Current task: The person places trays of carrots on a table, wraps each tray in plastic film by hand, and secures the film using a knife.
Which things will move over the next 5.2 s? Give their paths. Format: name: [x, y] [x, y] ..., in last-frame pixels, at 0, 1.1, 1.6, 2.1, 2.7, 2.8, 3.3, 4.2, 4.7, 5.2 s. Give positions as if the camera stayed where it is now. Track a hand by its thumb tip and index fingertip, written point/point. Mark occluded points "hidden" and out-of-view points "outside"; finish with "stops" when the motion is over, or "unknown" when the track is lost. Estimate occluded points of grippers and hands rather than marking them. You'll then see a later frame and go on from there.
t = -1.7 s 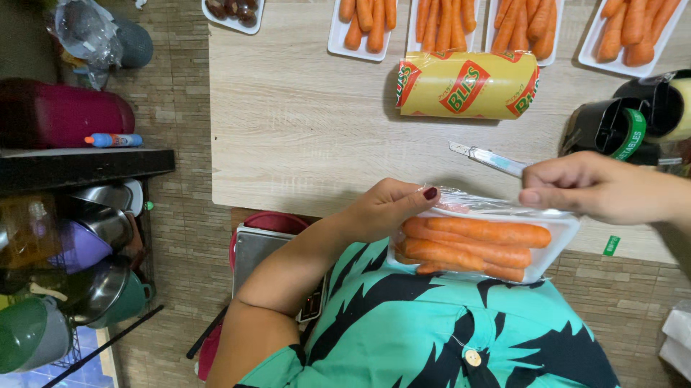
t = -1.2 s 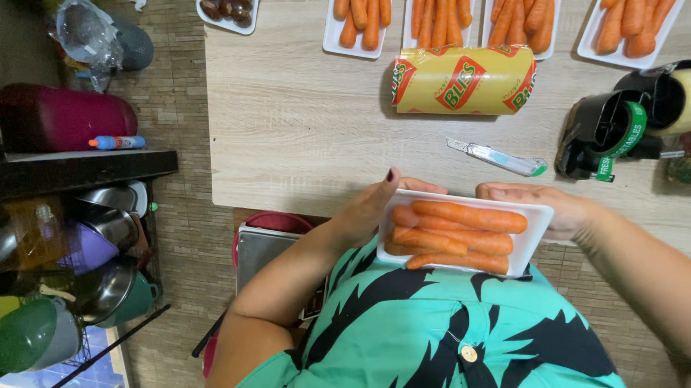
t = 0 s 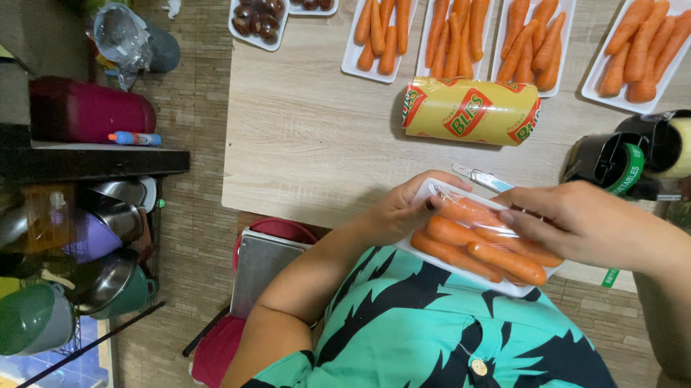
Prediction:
white tray of small carrots: [480, 239] [458, 246] [458, 250] [484, 264] [474, 248] [444, 224] [305, 132] stops
white tray of six carrots: [379, 32] [379, 32] [379, 32] [379, 32] [379, 32] [379, 32] [379, 32] [382, 25] [372, 148] [449, 187]
clear and green utility knife: [491, 181] [491, 181] [491, 181] [491, 181] [491, 181] [491, 181] [491, 181] [545, 187] [546, 178] [556, 165]
left hand: [436, 200]/[467, 188] [441, 251]/[450, 200] [437, 247]/[439, 210] [436, 262]/[444, 236] [419, 231]/[431, 197] [382, 206]/[392, 183] [280, 149]/[267, 149] [408, 54]/outside [397, 170]/[352, 110] [473, 209]/[431, 160]
right hand: [505, 217]/[498, 217] [447, 223]/[456, 216] [440, 212]/[438, 192] [423, 184]/[425, 176] [386, 170]/[402, 167] [440, 162]/[454, 155] [495, 136]/[504, 138] [526, 203]/[553, 196] [518, 197]/[553, 180] [509, 182]/[539, 160]

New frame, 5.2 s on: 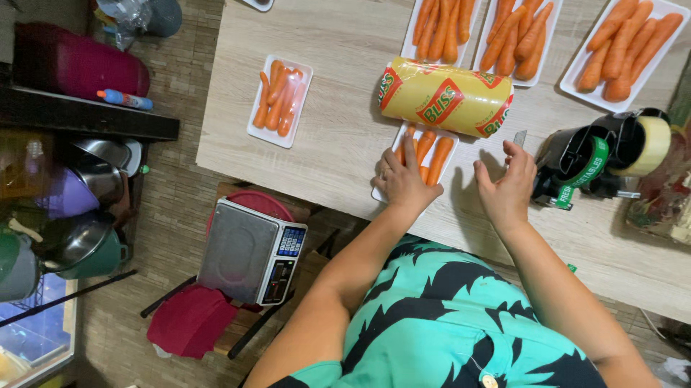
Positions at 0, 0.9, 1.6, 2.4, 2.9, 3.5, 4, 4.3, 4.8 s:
clear and green utility knife: [518, 147] [507, 178] stops
left hand: [438, 190]/[403, 136] [425, 49]/[425, 49] [434, 90]/[435, 46] [434, 79]/[442, 78] [438, 66]/[439, 70] [407, 82]/[413, 84] [372, 145]/[380, 138] [356, 208]/[363, 207] [386, 109]/[386, 99]
right hand: [476, 165]/[505, 143] [456, 71]/[455, 61] [446, 76]/[447, 69] [448, 86]/[456, 84] [471, 111]/[497, 104] [496, 111]/[494, 103] [502, 176]/[506, 174] [478, 243]/[480, 236] [452, 98]/[454, 96]

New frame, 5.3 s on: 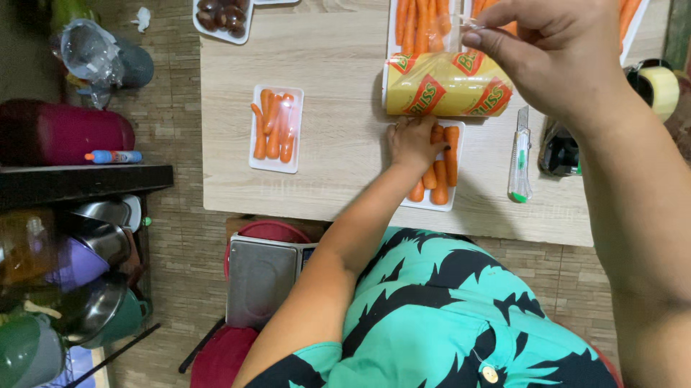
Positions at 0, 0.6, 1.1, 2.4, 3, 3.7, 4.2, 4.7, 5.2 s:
left hand: [447, 144]/[433, 130] [441, 137]/[439, 128] [438, 136]/[432, 125] [393, 239]/[391, 236] [398, 211]/[385, 214] [399, 224]/[396, 193] [395, 188]/[389, 183] [386, 140]/[416, 155] [401, 151]/[430, 149]
right hand: [463, 29]/[476, 27] [469, 29]/[482, 25] [467, 37]/[479, 33] [468, 228]/[477, 211] [440, 221]/[447, 216] [445, 230]/[454, 202] [460, 187]/[464, 183] [488, 135]/[458, 145] [444, 164]/[461, 167]

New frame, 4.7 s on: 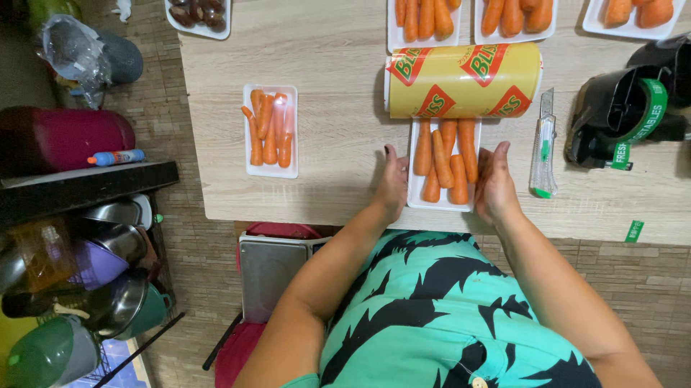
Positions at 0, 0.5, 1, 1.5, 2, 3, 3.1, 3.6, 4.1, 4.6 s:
white tray of six carrots: [444, 162] [445, 183] [456, 181] [471, 122] [461, 6] [481, 53] [483, 37] outside outside outside
yellow Bliss plastic film roll: [463, 81] [463, 81] [463, 81] [463, 81] [414, 72] [449, 89] stops
clear and green utility knife: [543, 143] [543, 143] [543, 143] [543, 143] [543, 143] [543, 143] [543, 143] [540, 100] [519, 151] [451, 93]
left hand: [391, 143]/[425, 154] [407, 170]/[440, 158] [408, 194]/[420, 164] [345, 79]/[372, 65] [404, 43]/[445, 28] [422, 10]/[477, 37] outside/[475, 32] [458, 51]/[453, 31] [462, 29]/[459, 0] [459, 47]/[456, 19]
right hand: [507, 137]/[472, 142] [456, 170]/[476, 167] [438, 199]/[495, 164] [447, 156]/[520, 106] [434, 51]/outside [448, 97]/[560, 36] [449, 80]/[561, 19] [524, 90]/[545, 67] [516, 172]/[532, 151] [452, 109]/[453, 93]

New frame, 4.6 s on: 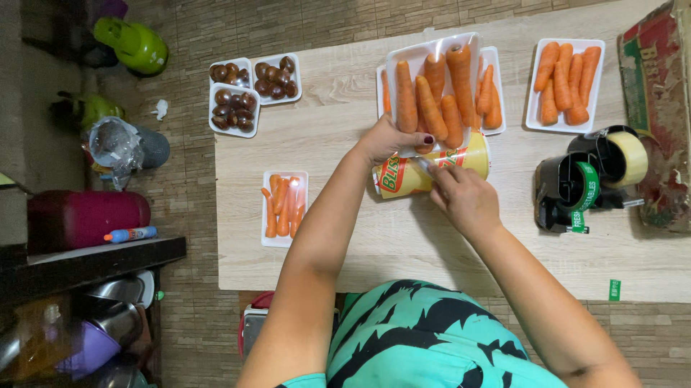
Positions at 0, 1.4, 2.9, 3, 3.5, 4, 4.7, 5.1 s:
white tray of six carrots: [434, 97] [391, 186] [460, 324] [459, 327] [457, 331] [486, 338] [453, 294] [443, 215]
clear and green utility knife: [434, 172] hidden [464, 265] stops
left hand: [435, 140]/[430, 122] [406, 240]/[401, 196] [439, 326]/[458, 292] [438, 325]/[456, 291] [439, 329]/[455, 296] [445, 352]/[467, 314] [413, 277]/[417, 247] [395, 257]/[385, 220]
right hand: [435, 185]/[435, 173] [464, 217]/[450, 176] [478, 289]/[472, 285] [481, 293]/[475, 291] [482, 318]/[489, 320] [456, 280]/[465, 289] [308, 272]/[281, 274] [482, 240]/[454, 214]

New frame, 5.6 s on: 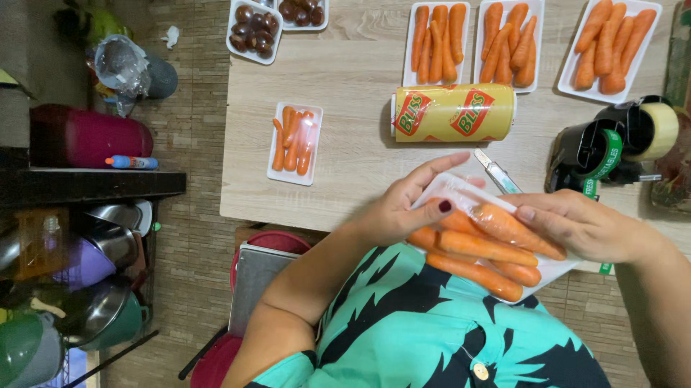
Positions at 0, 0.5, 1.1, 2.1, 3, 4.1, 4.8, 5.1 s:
white tray of six carrots: [488, 239] [475, 251] [463, 251] [481, 273] [439, 230] [352, 54] stops
white tray of long slim carrots: [437, 44] [437, 44] [437, 44] [437, 44] [437, 44] [437, 44] [436, 20] [442, 50]
clear and green utility knife: [501, 179] [501, 179] [501, 179] [501, 179] [501, 179] [492, 145] [545, 146] [555, 148]
left hand: [450, 213]/[469, 162] [454, 272]/[471, 222] [444, 267]/[478, 239] [449, 277]/[452, 247] [388, 228]/[394, 204] [469, 42]/[407, 6] [461, 46]/outside [461, 100]/outside
right hand: [521, 214]/[485, 213] [448, 223]/[444, 206] [462, 223]/[471, 221] [435, 203]/[423, 197] [451, 219]/[441, 217] [501, 201]/[513, 195] [514, 192]/[538, 187] [517, 175]/[533, 168]

